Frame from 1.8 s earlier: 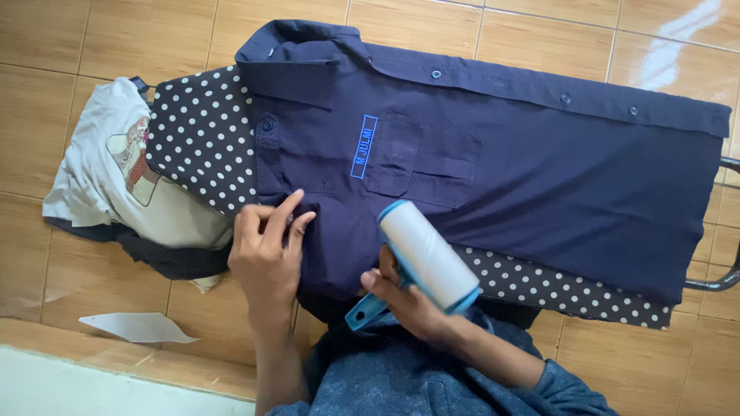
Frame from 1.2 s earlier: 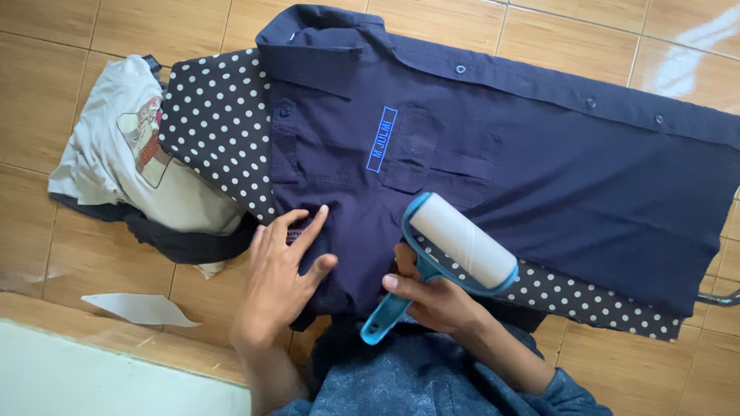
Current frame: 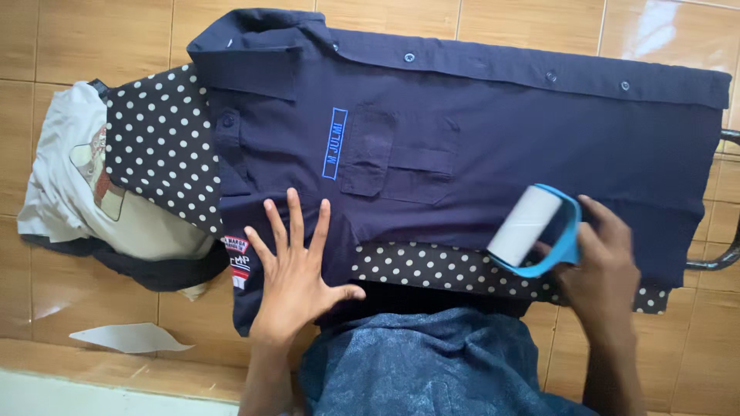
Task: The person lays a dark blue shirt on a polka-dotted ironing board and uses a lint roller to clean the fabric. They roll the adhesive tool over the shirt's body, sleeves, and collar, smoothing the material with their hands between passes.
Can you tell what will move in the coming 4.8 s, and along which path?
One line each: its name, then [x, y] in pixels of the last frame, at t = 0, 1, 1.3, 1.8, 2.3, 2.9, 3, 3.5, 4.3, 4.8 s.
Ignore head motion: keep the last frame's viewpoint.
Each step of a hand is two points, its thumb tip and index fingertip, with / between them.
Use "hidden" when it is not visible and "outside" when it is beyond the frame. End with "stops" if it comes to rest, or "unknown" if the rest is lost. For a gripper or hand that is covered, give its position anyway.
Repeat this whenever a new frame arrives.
blue lint roller: [534, 229] [504, 201] [349, 213] [532, 212] [508, 210] [658, 215] [602, 209] [371, 261] [409, 220] [426, 249]
left hand: [367, 296]/[322, 202] [316, 222]/[275, 176] [312, 223]/[274, 178] [313, 224]/[274, 177] [313, 224]/[274, 177] [312, 228]/[268, 183] [309, 228]/[269, 186] [283, 232]/[245, 196] [291, 275]/[234, 223] [250, 291]/[230, 249]
right hand: [542, 241]/[571, 232] [540, 213]/[554, 210] [386, 205]/[393, 198] [560, 219]/[571, 217] [539, 220]/[551, 216] [664, 236]/[662, 244] [618, 226]/[613, 236] [361, 274]/[355, 262] [369, 258]/[363, 271] [375, 285]/[364, 285]

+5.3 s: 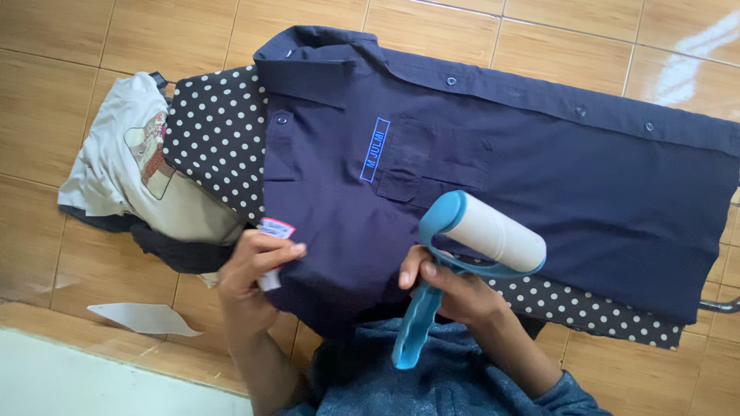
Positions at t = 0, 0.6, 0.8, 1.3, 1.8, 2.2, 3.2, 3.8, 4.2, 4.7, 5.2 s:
blue lint roller: [481, 238] [520, 233] [480, 192] [460, 249] [478, 196] [455, 245] [635, 238] [663, 230] [632, 229] [611, 220] [468, 248]
left hand: [299, 265]/[294, 242] [286, 228]/[272, 215] [291, 219]/[280, 209] [282, 197]/[269, 179] [284, 193]/[267, 174] [269, 170]/[257, 153] [316, 278]/[319, 233] [400, 216]/[400, 165] [394, 261]/[398, 172] [414, 274]/[428, 198] [441, 271]/[436, 186]
right hand: [429, 265]/[418, 271] [474, 267]/[447, 278] [458, 231]/[418, 239] [411, 287]/[372, 264] [443, 235]/[389, 221] [422, 286]/[393, 280] [592, 279]/[562, 257] [605, 234]/[583, 200] [622, 248]/[600, 215] [634, 226]/[642, 206] [507, 244]/[501, 196]

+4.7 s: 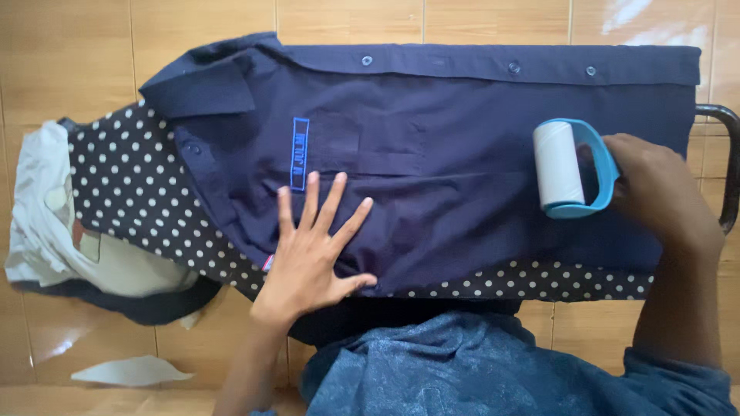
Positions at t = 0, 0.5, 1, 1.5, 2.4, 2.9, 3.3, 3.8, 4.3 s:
blue lint roller: [568, 169] [428, 235] [579, 193] [416, 220] [439, 225] [602, 192] [446, 223] [294, 244] [340, 237]
left hand: [376, 279]/[371, 198] [406, 267]/[377, 182] [406, 271]/[366, 180] [405, 275]/[367, 181] [406, 274]/[367, 180] [410, 274]/[377, 188] [423, 289]/[438, 266] [424, 286]/[440, 254] [419, 296]/[430, 280]
right hand: [592, 171]/[596, 148] [467, 222]/[449, 175] [604, 183]/[605, 139] [456, 196]/[436, 160] [479, 199]/[480, 195] [633, 185]/[652, 190] [494, 254]/[490, 172] [329, 266]/[286, 235] [368, 266]/[365, 225]

